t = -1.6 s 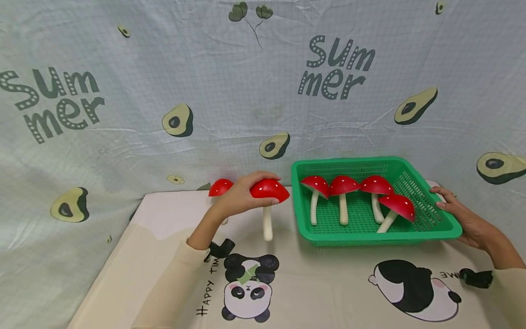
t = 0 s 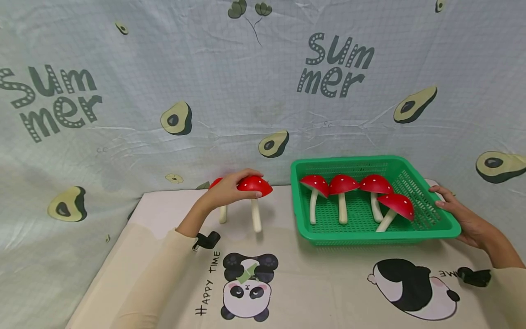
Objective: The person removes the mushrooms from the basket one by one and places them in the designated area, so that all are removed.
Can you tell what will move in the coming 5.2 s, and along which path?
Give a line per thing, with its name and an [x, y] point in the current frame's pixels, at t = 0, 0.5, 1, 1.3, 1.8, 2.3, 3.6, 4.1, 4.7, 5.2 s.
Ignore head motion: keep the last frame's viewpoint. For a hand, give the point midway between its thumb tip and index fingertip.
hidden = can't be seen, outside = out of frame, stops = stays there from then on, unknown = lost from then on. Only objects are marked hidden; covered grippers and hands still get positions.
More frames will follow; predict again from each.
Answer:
left hand: [259, 185] [257, 185] [256, 187] [255, 187] [254, 185] [253, 184] [256, 185] [257, 183] [263, 174] [289, 168]

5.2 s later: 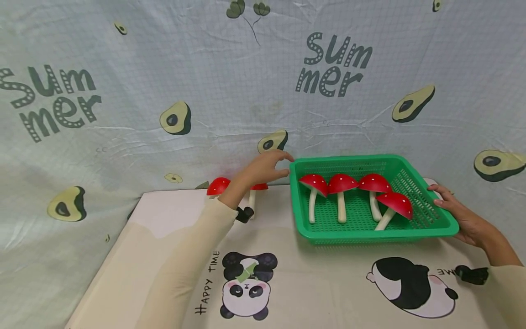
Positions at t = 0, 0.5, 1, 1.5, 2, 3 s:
left hand: [288, 167] [321, 168] [345, 168] [363, 173] [381, 189] [394, 203]

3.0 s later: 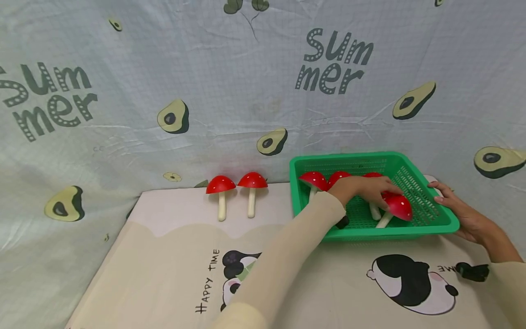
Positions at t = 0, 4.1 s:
red-capped toy mushroom: [394, 209] [336, 175]
left hand: [394, 202] [343, 166]

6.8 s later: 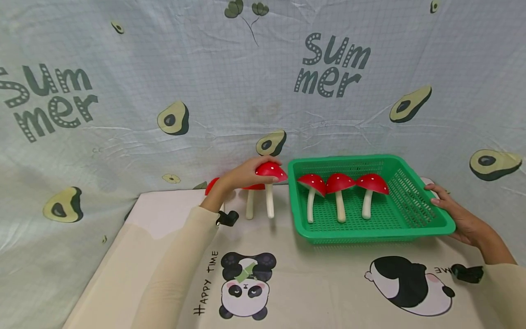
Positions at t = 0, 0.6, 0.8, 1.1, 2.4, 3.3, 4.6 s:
red-capped toy mushroom: [270, 181] [266, 184] [268, 186] [270, 188] [276, 193] [279, 190] [272, 193]
left hand: [275, 172] [271, 176] [273, 179] [275, 180] [282, 186] [280, 185] [275, 185]

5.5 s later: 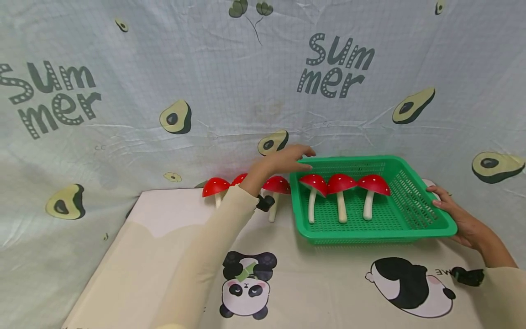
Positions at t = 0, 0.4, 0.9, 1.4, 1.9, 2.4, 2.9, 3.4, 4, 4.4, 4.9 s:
red-capped toy mushroom: [313, 192] [313, 192] [313, 192] [314, 192] [314, 194] [321, 189] [319, 183] [314, 182] [307, 178] [298, 180] [282, 181]
left hand: [309, 163] [322, 171] [323, 177] [316, 183] [320, 187] [326, 182] [323, 170] [321, 173] [314, 167] [305, 170] [288, 170]

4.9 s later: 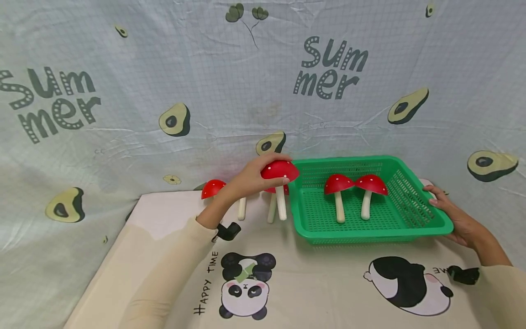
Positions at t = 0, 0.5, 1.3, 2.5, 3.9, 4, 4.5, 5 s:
red-capped toy mushroom: [280, 182] [267, 187] [247, 193] [231, 198] [219, 209] [217, 210] [211, 215] [208, 221]
left hand: [286, 170] [273, 176] [254, 183] [237, 189] [224, 202] [224, 202] [219, 207] [214, 213]

